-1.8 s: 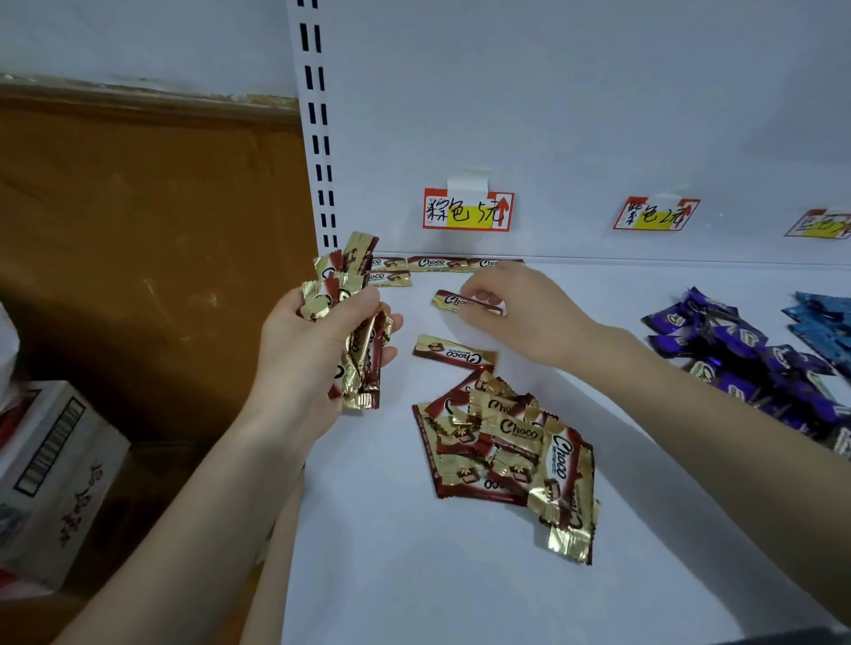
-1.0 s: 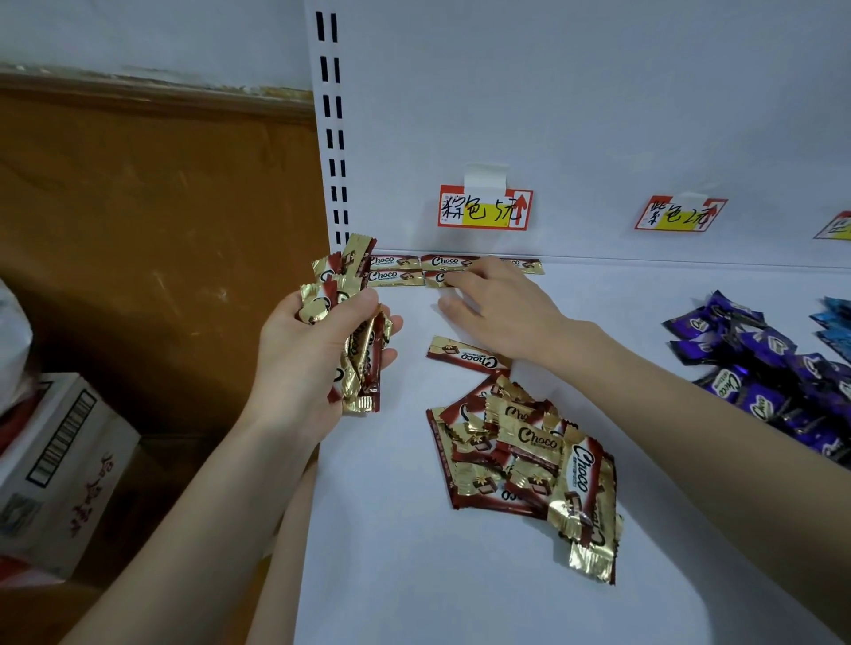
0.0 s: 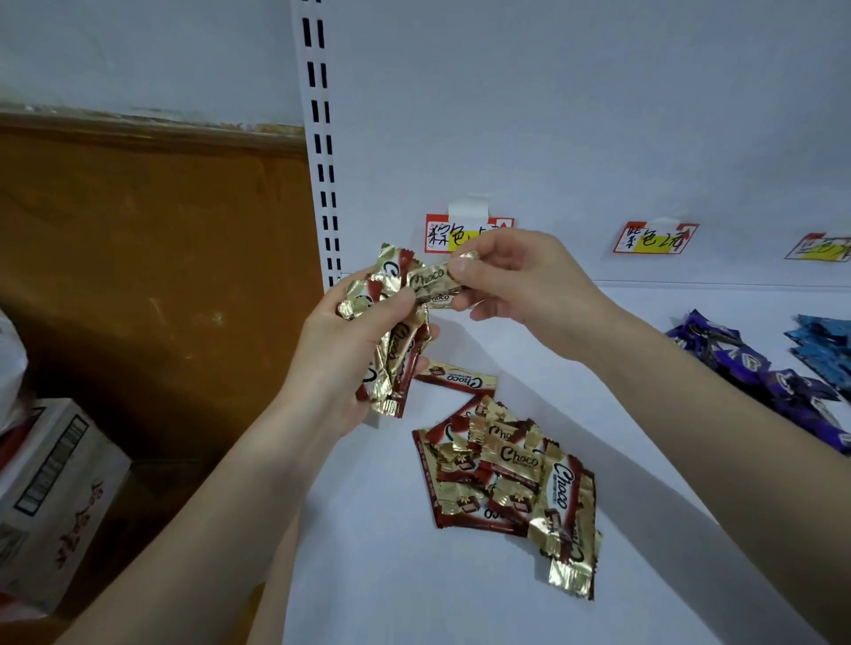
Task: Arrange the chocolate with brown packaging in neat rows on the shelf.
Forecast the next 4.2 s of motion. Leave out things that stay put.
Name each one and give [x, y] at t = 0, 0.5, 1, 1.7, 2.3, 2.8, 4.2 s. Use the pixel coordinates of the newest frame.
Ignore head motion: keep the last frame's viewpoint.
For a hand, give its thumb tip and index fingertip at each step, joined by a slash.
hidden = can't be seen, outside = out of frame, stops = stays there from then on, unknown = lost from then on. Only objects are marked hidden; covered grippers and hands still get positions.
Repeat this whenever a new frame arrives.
bunch of brown and gold Choco bars: [387, 330] [395, 319] [392, 332] [399, 334] [401, 336] [401, 339] [340, 356]
brown and gold Choco bar: [439, 279] [473, 289] [534, 298] [517, 305] [506, 302] [501, 301] hidden
left hand: [418, 288]/[398, 264] [434, 281]/[408, 252] [428, 297]/[404, 273] [432, 298]/[411, 280] [435, 302]/[414, 282] [436, 303]/[415, 284] [368, 308]/[340, 284]
right hand: [448, 266]/[450, 262] [473, 305]/[469, 269] [532, 307]/[527, 291] [516, 309]/[510, 297] [509, 302]/[499, 294] [505, 298]/[497, 293] [396, 304]/[391, 292]

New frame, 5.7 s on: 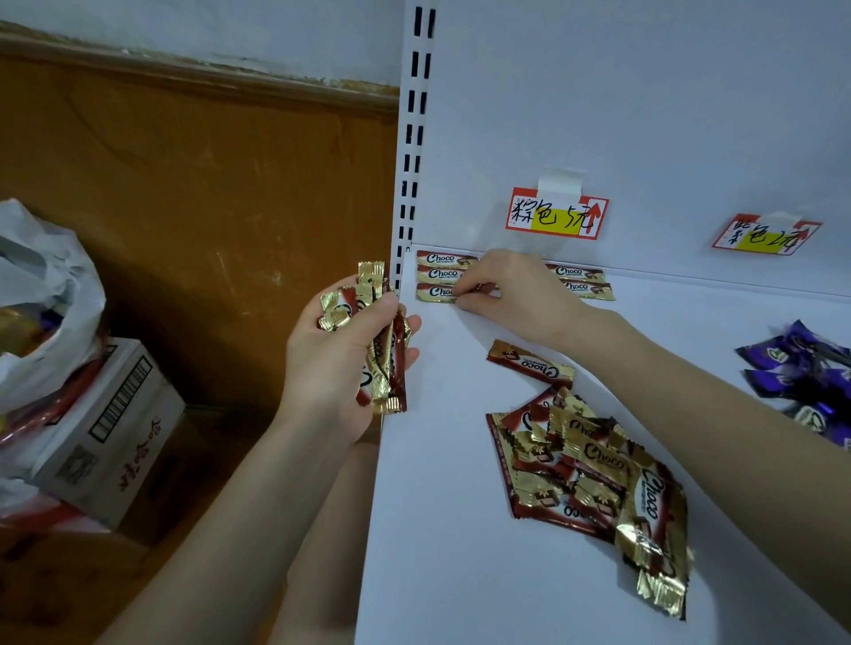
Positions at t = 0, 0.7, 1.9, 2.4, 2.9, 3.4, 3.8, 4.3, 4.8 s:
bunch of brown and gold Choco bars: [372, 338] [459, 343] [425, 341] [437, 339] [434, 337] [455, 343] [466, 342] [485, 336] [497, 347]
brown and gold Choco bar: hidden [507, 287] [538, 319] [523, 303] [516, 298] [530, 299] stops
brown and gold Choco bar: hidden hidden hidden hidden hidden [496, 292] [540, 280] [593, 292] [601, 295]
left hand: [396, 290]/[373, 270] [508, 304]/[501, 288] [461, 300]/[451, 292] [473, 299]/[466, 289] [471, 296]/[460, 285] [504, 312]/[494, 289] [511, 277]/[513, 286] [545, 298]/[530, 290] [536, 326]/[535, 314]
right hand: [459, 291]/[448, 292] [501, 267]/[498, 260] [543, 322]/[535, 318] [524, 308]/[521, 295] [522, 295]/[511, 288] [513, 250]/[505, 249] [566, 281]/[566, 271] [572, 300]/[564, 271] [607, 304]/[597, 282]

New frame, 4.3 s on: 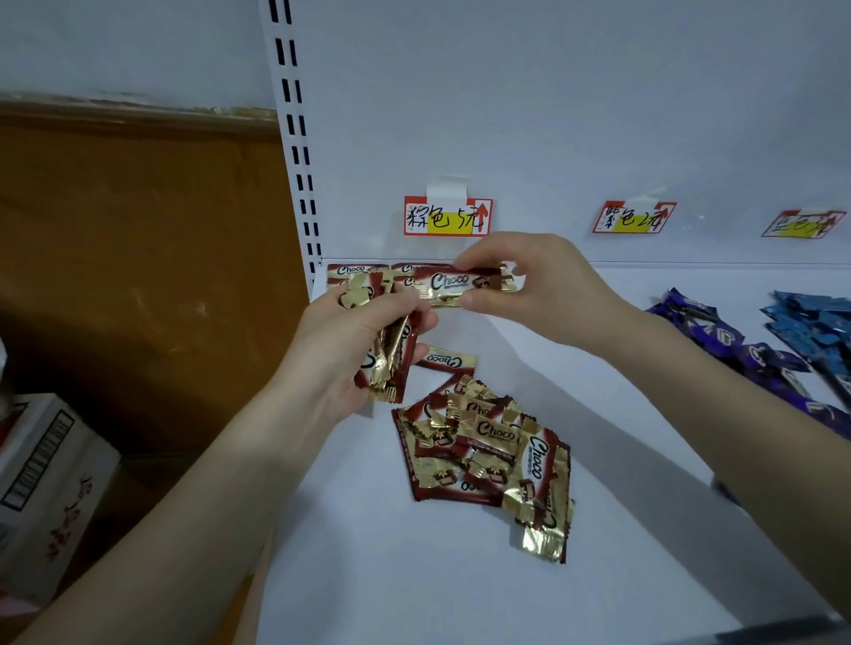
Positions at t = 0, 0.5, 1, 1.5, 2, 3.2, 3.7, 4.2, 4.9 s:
bunch of brown and gold Choco bars: [379, 336] [394, 345] [387, 338] [382, 338] [359, 305] [263, 355] [273, 353] [281, 348] [321, 335]
brown and gold Choco bar: [465, 283] [497, 287] [488, 298] [488, 298] hidden [488, 298] [488, 298] [488, 298] hidden
brown and gold Choco bar: hidden hidden hidden hidden [409, 312] [363, 326] [362, 320] [362, 319] hidden
left hand: [426, 294]/[417, 289] [427, 321]/[426, 310] [421, 308]/[416, 294] [416, 310]/[410, 290] [394, 273]/[389, 259] [286, 312]/[276, 312] [298, 314]/[284, 306] [295, 306]/[278, 293] [353, 280]/[342, 277]
right hand: [458, 293]/[448, 268] [506, 294]/[496, 275] [491, 295]/[483, 283] [495, 290]/[486, 288] [404, 289]/[409, 298] [360, 329]/[355, 323] [362, 317]/[360, 318] [365, 311]/[363, 306] [394, 281]/[381, 288]

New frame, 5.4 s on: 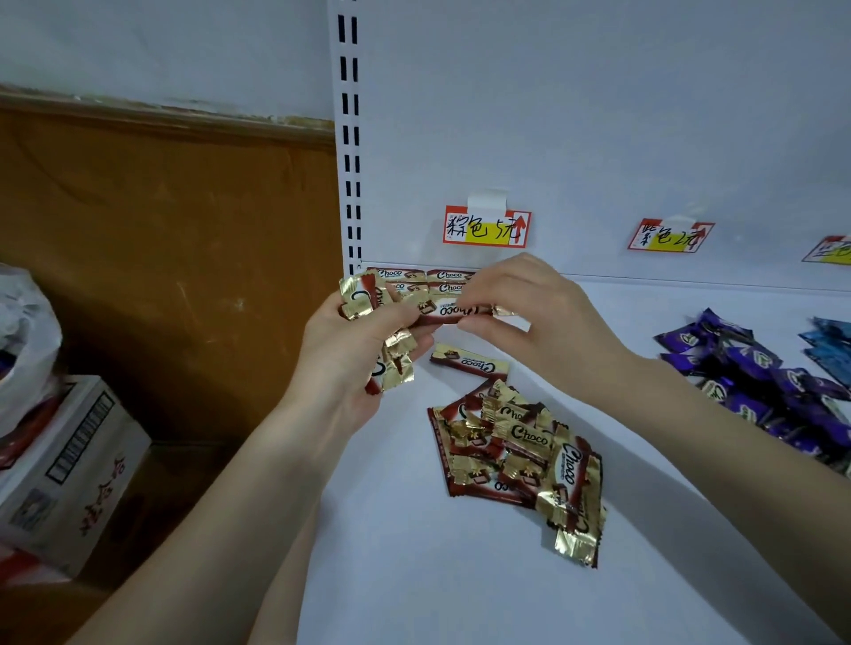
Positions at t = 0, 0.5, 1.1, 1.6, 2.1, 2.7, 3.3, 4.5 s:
bunch of brown and gold Choco bars: [380, 335] [390, 330] [384, 347] [380, 347] [375, 348] [380, 347] [408, 346] [444, 319]
brown and gold Choco bar: [452, 310] [450, 275] [487, 335] [473, 330] [463, 323] stops
brown and gold Choco bar: hidden hidden hidden hidden hidden hidden [469, 285] [518, 320]
left hand: [423, 307]/[408, 288] [437, 303]/[419, 279] [409, 312]/[402, 298] [406, 312]/[396, 299] [403, 311]/[396, 301] [411, 309]/[411, 302] [440, 300]/[449, 300] [492, 291]/[485, 290]
right hand: [453, 315]/[451, 300] [468, 273]/[464, 272] [472, 318]/[463, 316] [473, 330]/[464, 320] [464, 323]/[453, 312] [458, 309]/[452, 301] [486, 270]/[485, 271] [497, 308]/[507, 290]

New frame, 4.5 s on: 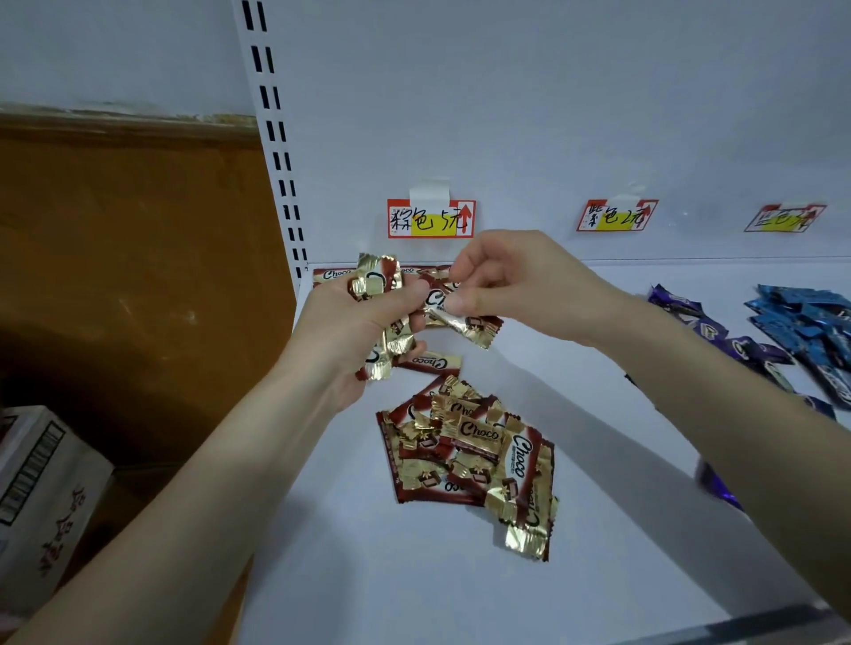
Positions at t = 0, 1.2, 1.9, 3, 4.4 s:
bunch of brown and gold Choco bars: [383, 319] [368, 352] [369, 350] [293, 353] [267, 365]
brown and gold Choco bar: [460, 314] [482, 314] [481, 313] hidden [480, 314]
brown and gold Choco bar: hidden hidden hidden [356, 297] [344, 343]
left hand: [431, 286]/[423, 286] [388, 317]/[401, 308] [390, 299]/[396, 302] [327, 312]/[324, 300] [258, 308]/[275, 309]
right hand: [438, 303]/[446, 283] [487, 308]/[475, 300] [488, 309]/[479, 307] [363, 292]/[360, 285] [347, 347]/[348, 340]

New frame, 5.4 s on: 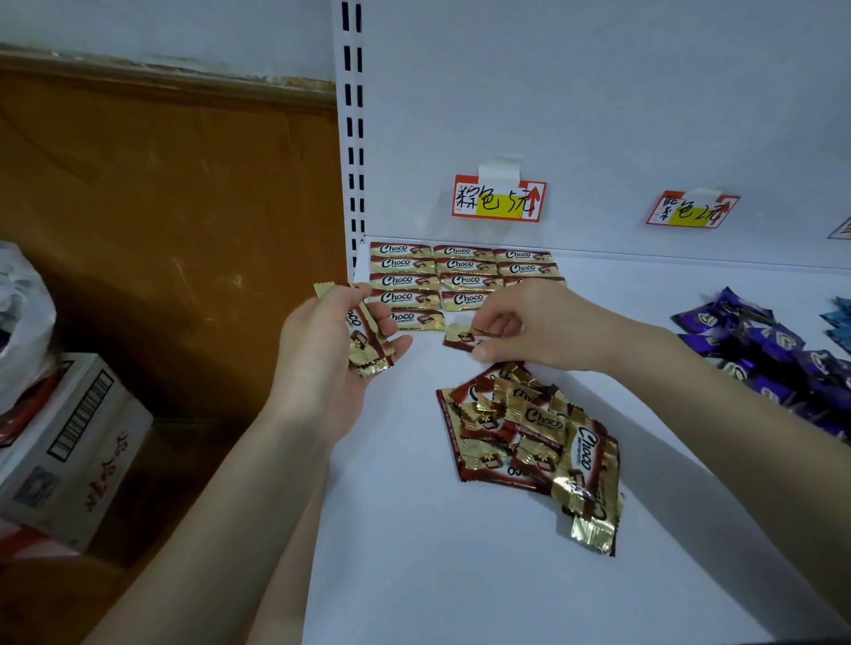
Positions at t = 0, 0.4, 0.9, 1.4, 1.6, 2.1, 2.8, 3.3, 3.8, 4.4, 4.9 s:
bunch of brown and gold Choco bars: [362, 335] [390, 343] [450, 317] [434, 314] [448, 310] [402, 345] [393, 347] [394, 344] [410, 328] [460, 301] [474, 329]
brown and gold Choco bar: [479, 342] [500, 389] [526, 319] [532, 273] [508, 324] [519, 299] [475, 318] stops
brown and gold Choco bar: hidden hidden hidden hidden hidden hidden hidden hidden hidden [522, 290] [563, 286]
pile of brown and gold Choco bars: [532, 444] [540, 469] [544, 479] stops
left hand: [363, 284]/[377, 278] [405, 294]/[416, 293] [503, 310]/[500, 303] [490, 258]/[478, 282] [497, 281]/[495, 287] [418, 292]/[435, 294] [400, 317]/[414, 296] [403, 313]/[414, 291] [420, 303]/[442, 284] [500, 275]/[505, 266] [497, 288]/[503, 280]
right hand: [463, 350]/[464, 328] [486, 403]/[488, 381] [532, 276]/[515, 287] [529, 266]/[521, 253] [503, 313]/[506, 286] [519, 309]/[512, 304] [486, 317]/[485, 316] [486, 325]/[481, 324] [483, 311]/[477, 307] [525, 278]/[515, 282] [566, 289]/[557, 279]

